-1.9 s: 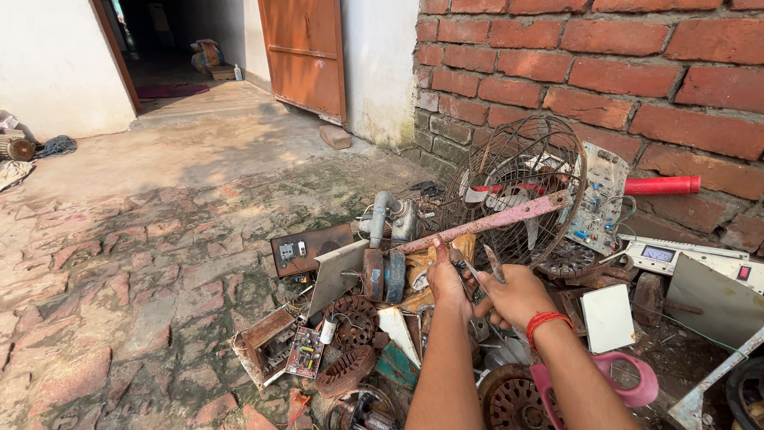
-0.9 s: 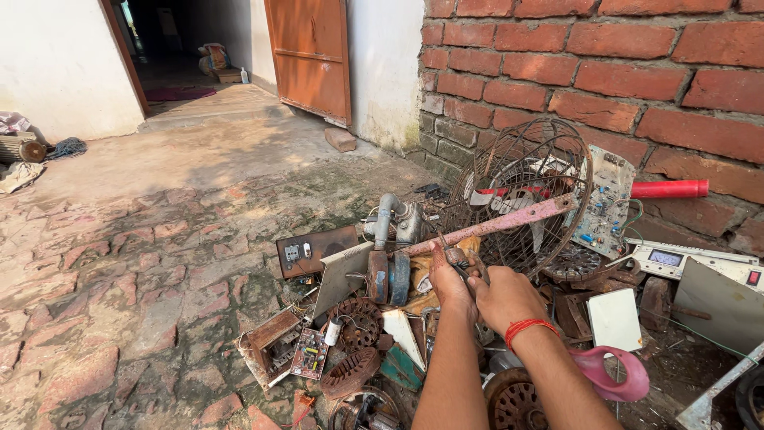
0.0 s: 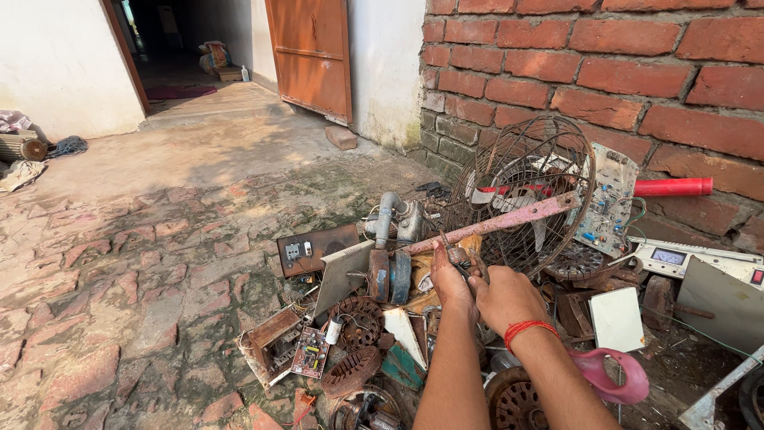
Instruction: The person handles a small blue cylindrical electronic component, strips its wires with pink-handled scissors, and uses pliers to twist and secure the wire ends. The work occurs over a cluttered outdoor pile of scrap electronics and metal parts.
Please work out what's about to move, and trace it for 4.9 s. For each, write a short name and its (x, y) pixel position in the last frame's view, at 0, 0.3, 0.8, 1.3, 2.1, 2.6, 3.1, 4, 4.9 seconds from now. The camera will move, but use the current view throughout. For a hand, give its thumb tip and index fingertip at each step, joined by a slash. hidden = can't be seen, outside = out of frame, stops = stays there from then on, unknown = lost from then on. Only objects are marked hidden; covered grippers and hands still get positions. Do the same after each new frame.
left hand: (433, 242)/(454, 249) (432, 243)/(454, 251) (443, 242)/(457, 248) (448, 235)/(462, 243) (442, 233)/(462, 247) (445, 233)/(462, 246) (446, 235)/(464, 248) (452, 242)/(466, 253) (443, 245)/(460, 253)

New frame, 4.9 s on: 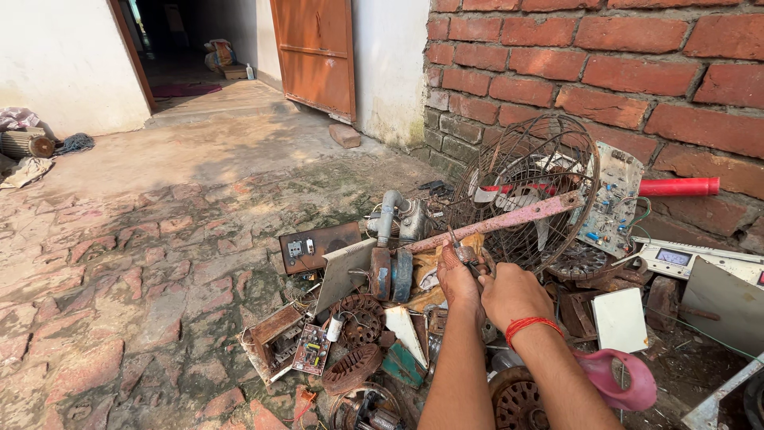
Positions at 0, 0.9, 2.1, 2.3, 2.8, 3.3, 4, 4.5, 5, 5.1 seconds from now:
small metal motor rotor with shaft: (467, 257) (466, 257) (471, 252) (471, 248) (476, 243) (486, 249) (470, 279) (460, 294) stops
metal cutting pliers: (485, 266) (484, 267) hidden hidden (496, 255) (508, 258) (520, 288) (497, 308) stops
left hand: (445, 243)/(462, 250) (442, 244)/(464, 252) (450, 242)/(466, 243) (451, 238)/(471, 240) (455, 231)/(475, 236) (464, 238)/(486, 245) (450, 262)/(470, 278) (439, 278)/(461, 294) (438, 271)/(466, 286) (436, 268)/(467, 286)
right hand: (484, 279)/(496, 284) (483, 280)/(495, 286) (496, 279)/(499, 285) (495, 275)/(501, 280) (500, 271)/(505, 278) (504, 272)/(517, 280) (514, 293)/(519, 312) (500, 312)/(507, 328) (495, 310)/(501, 330) (494, 309)/(501, 330)

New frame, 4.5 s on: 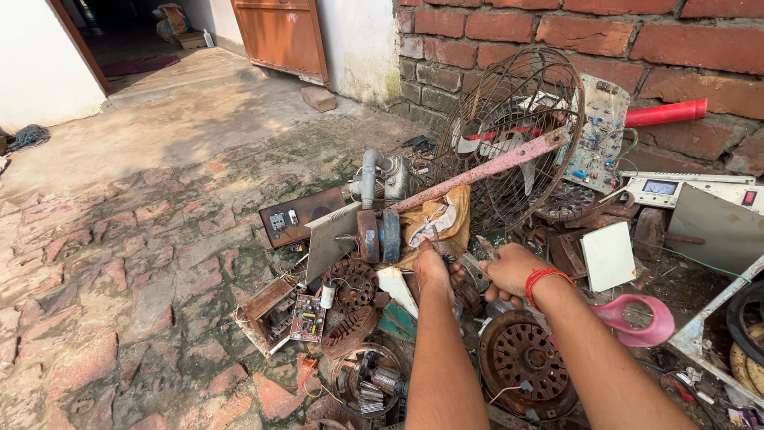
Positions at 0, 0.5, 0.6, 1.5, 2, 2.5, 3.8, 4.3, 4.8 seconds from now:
metal cutting pliers: (481, 262) (479, 260) (479, 260) (479, 256) (463, 264) (457, 265) (458, 259) (470, 256) (479, 258)
left hand: (421, 238)/(446, 251) (419, 231)/(449, 243) (416, 229)/(450, 243) (426, 221)/(444, 240) (407, 227)/(436, 239) (397, 228)/(434, 236) (395, 232)/(430, 237) (420, 230)/(452, 247) (430, 237)/(464, 258)
right hand: (484, 265)/(492, 280) (479, 264)/(486, 283) (478, 263)/(486, 283) (474, 259)/(484, 280) (461, 268)/(470, 285) (449, 269)/(457, 289) (453, 263)/(462, 282) (462, 258)/(468, 275) (473, 260)/(480, 279)

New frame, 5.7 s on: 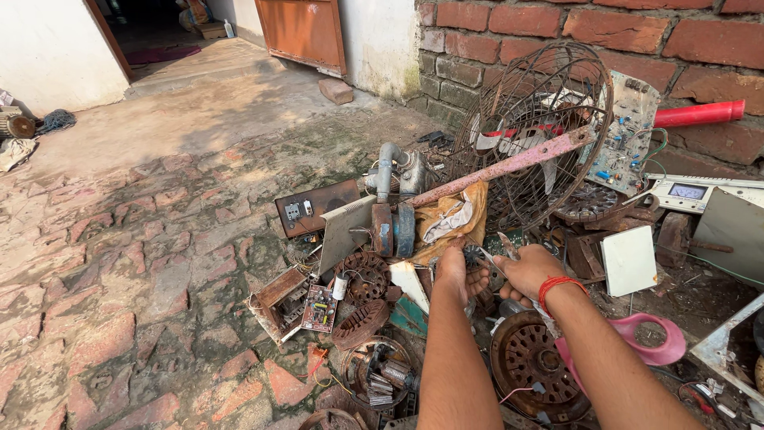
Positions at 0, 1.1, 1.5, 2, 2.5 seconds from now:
left hand: (457, 236)/(479, 255) (464, 234)/(472, 246) stops

